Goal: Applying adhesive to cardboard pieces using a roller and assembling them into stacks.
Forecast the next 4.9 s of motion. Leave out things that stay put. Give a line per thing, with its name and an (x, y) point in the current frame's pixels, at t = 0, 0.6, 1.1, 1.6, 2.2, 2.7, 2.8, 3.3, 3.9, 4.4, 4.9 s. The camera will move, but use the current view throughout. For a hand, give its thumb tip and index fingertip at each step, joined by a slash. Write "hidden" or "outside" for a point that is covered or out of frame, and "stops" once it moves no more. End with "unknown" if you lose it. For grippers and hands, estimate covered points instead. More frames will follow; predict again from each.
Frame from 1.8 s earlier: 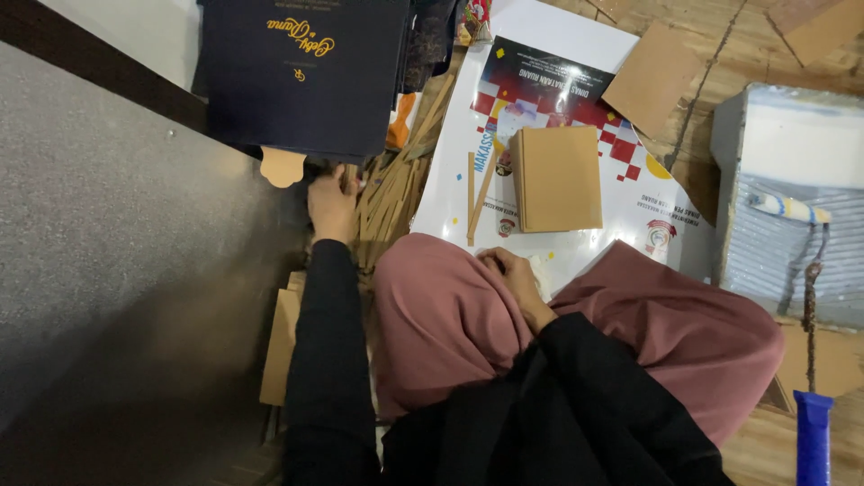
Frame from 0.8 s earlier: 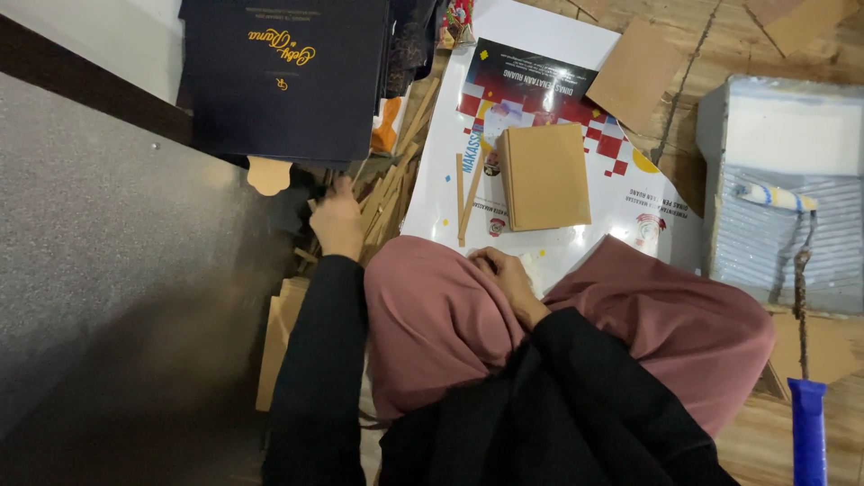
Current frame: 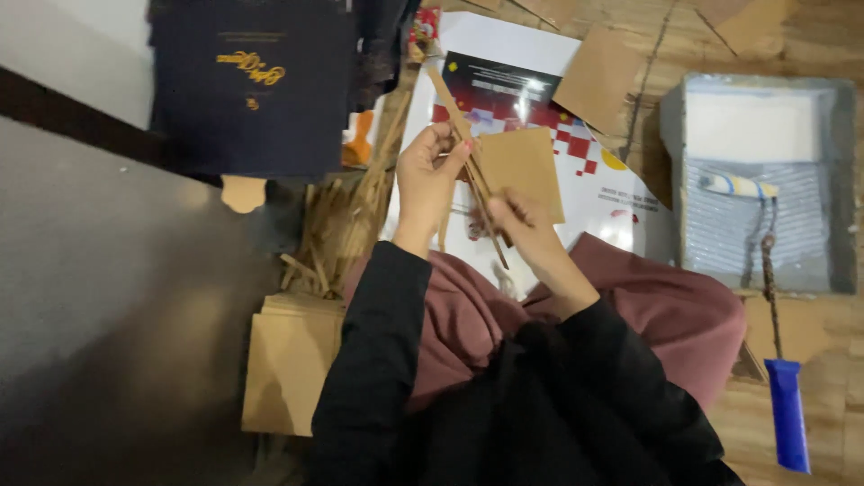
paint roller with blue handle: (771, 290) (771, 290) (771, 290) (771, 290) (771, 290) (771, 290) (771, 290) (771, 290) (771, 290) (784, 302) (815, 296)
bunch of thin cardboard strips: (467, 159) (484, 179) (496, 190) (503, 197) (457, 179) (464, 190) (464, 187) (445, 164) (392, 155) hidden hidden
left hand: (467, 144)/(459, 132) (507, 181)/(500, 193) (503, 199)/(498, 199) (501, 192)/(499, 197) (455, 177)/(454, 178) (472, 184)/(452, 171) (467, 189)/(459, 192) (450, 173)/(449, 185) (413, 152)/(408, 155) (487, 201)/(470, 188) (511, 242)/(497, 230)
right hand: (490, 200)/(484, 207) (517, 208)/(503, 227) (507, 177)/(513, 181) (518, 178)/(521, 184) (507, 202)/(511, 192) (498, 198)/(499, 191) (493, 200)/(492, 193) (488, 209)/(484, 202) (825, 308)/(842, 302) (768, 336)/(802, 314) (829, 322)/(831, 279)

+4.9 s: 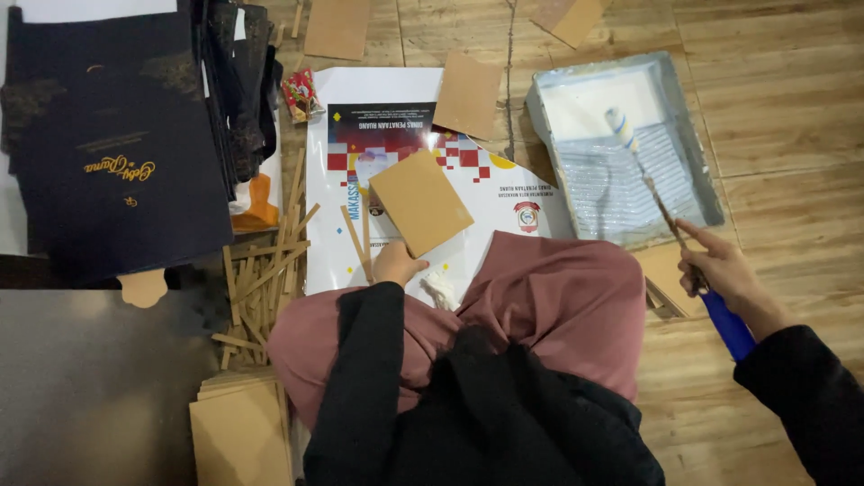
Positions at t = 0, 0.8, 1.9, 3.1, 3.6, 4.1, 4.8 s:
paint roller with blue handle: (678, 236) (666, 234) (666, 234) (665, 226) (674, 211) (673, 222) (546, 236)
brown cardboard rectangle: (468, 94) (468, 94) (463, 60) (400, 35) stops
left hand: (424, 266)/(410, 259) (399, 216)/(399, 212) (360, 200)/(361, 192) (380, 227)/(375, 219) (381, 230)/(376, 224) (379, 231)/(374, 225) (417, 245)/(393, 255)
right hand: (685, 256)/(676, 220) (543, 173)/(548, 176) (452, 102)/(455, 106) (656, 253)/(686, 233) (684, 242)/(678, 207) (683, 249)/(673, 212) (587, 290)/(563, 239)

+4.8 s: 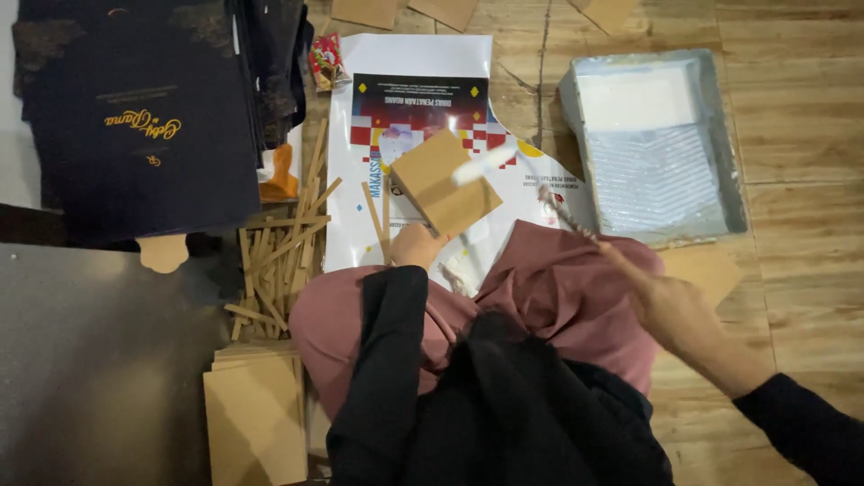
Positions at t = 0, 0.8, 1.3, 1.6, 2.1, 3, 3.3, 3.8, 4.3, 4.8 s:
paint roller with blue handle: (590, 236) (582, 261) (535, 211) (550, 237) (549, 257) (565, 271) (573, 289) (580, 259) (604, 270) (527, 193)
left hand: (450, 235)/(423, 243) (442, 241)/(442, 250) (440, 240)/(441, 251) (441, 241)/(442, 252) (402, 230)/(402, 236) (387, 212)/(390, 207) (385, 207)/(387, 201) (440, 240)/(426, 244) stops
right hand: (635, 295)/(615, 242) (642, 307)/(595, 260) (574, 245)/(534, 208) (597, 271)/(554, 237) (597, 292)/(550, 256) (624, 320)/(579, 273) (633, 334)/(586, 287) (626, 301)/(590, 256) (653, 325)/(617, 271) (565, 223)/(528, 192)

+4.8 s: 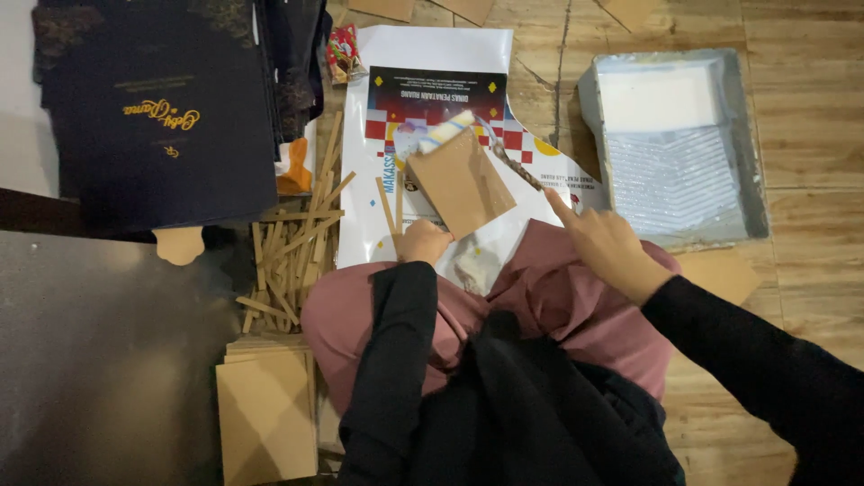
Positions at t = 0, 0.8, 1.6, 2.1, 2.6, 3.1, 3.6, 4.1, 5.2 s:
paint roller with blue handle: (545, 190) (507, 199) (738, 249) (711, 248) (711, 248) (711, 248) (711, 248) (711, 248) (740, 232)
brown cardboard rectangle: (462, 182) (462, 182) (462, 182) (462, 182) (463, 178) (468, 158) outside outside outside
left hand: (448, 237)/(444, 242) (446, 236)/(442, 251) (439, 244)/(435, 247) (450, 240)/(452, 249) (452, 241)/(453, 244) (459, 220)/(462, 227) (457, 184)/(457, 190) (454, 196)/(453, 198) (459, 237)/(446, 238)
right hand: (585, 224)/(549, 190) (549, 240)/(511, 200) (759, 295)/(773, 256) (658, 233)/(649, 208) (525, 207)/(526, 202) (529, 173)/(530, 174) (637, 8)/(629, 4) (654, 121)/(645, 112) (746, 256)/(747, 233)

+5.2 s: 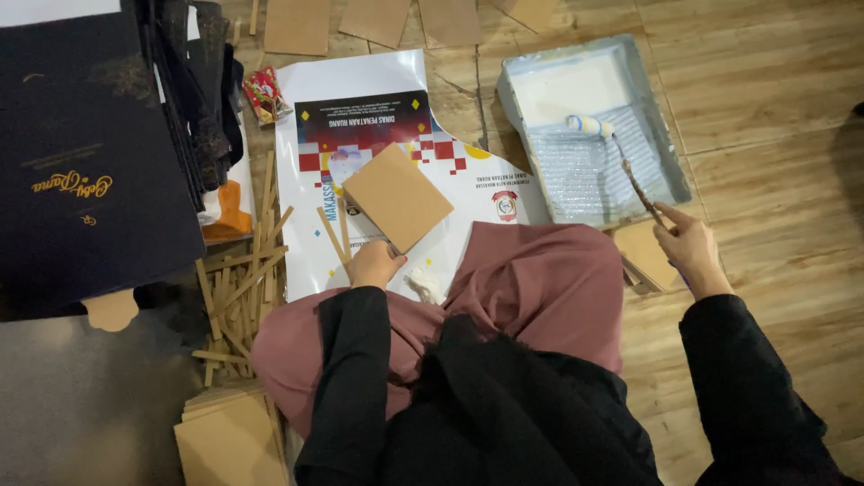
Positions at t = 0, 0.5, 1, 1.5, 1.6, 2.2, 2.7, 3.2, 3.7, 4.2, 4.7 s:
paint roller with blue handle: (652, 209) (633, 200) (632, 188) (502, 236) (488, 229) (524, 253) (468, 206) (462, 229) (499, 265) (506, 239) (494, 223)
left hand: (401, 261)/(389, 263) (403, 254)/(395, 271) (400, 257)/(402, 268) (403, 259)/(402, 274) (402, 258)/(401, 270) (399, 258)/(406, 269) (397, 258)/(400, 268) (406, 267)/(407, 272) (339, 253)/(341, 251) (354, 242)/(350, 227) (361, 239)/(358, 220)
right hand: (659, 230)/(658, 210) (653, 226)/(634, 192) (660, 220)/(645, 184) (543, 271)/(512, 236) (528, 258)/(495, 228) (568, 286)/(535, 254) (503, 231)/(467, 204) (501, 257)/(461, 226) (549, 292)/(504, 263) (549, 267)/(512, 237) (533, 248)/(497, 218)

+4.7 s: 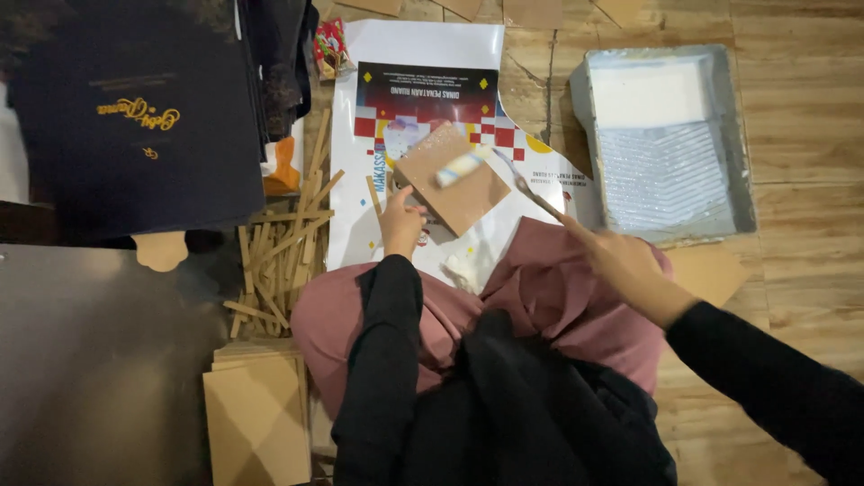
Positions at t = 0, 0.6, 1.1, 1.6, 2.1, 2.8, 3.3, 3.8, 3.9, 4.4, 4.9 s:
paint roller with blue handle: (562, 219) (593, 235) (599, 262) (614, 265) (709, 241) (691, 240) stops
brown cardboard rectangle: (452, 180) (452, 180) (452, 180) (452, 180) (452, 180) (450, 175) (451, 176) (453, 173) (453, 173) (424, 89) (381, 42)
left hand: (412, 210)/(411, 190) (412, 215)/(411, 193) (414, 211)/(415, 190) (413, 219)/(412, 193) (433, 215)/(432, 201) (439, 216)/(426, 206) (438, 212)/(428, 205) (425, 208)/(419, 199) (425, 206)/(419, 197) (384, 178)/(386, 165) (381, 168)/(384, 158)
right hand: (598, 251)/(565, 214) (634, 272)/(600, 234) (647, 300)/(611, 262) (656, 308)/(634, 267) (721, 267)/(718, 250) (515, 188)/(507, 184) (512, 196)/(509, 193) (512, 198)/(508, 198) (512, 196)/(506, 197) (486, 121)/(483, 120) (499, 113)/(501, 108)

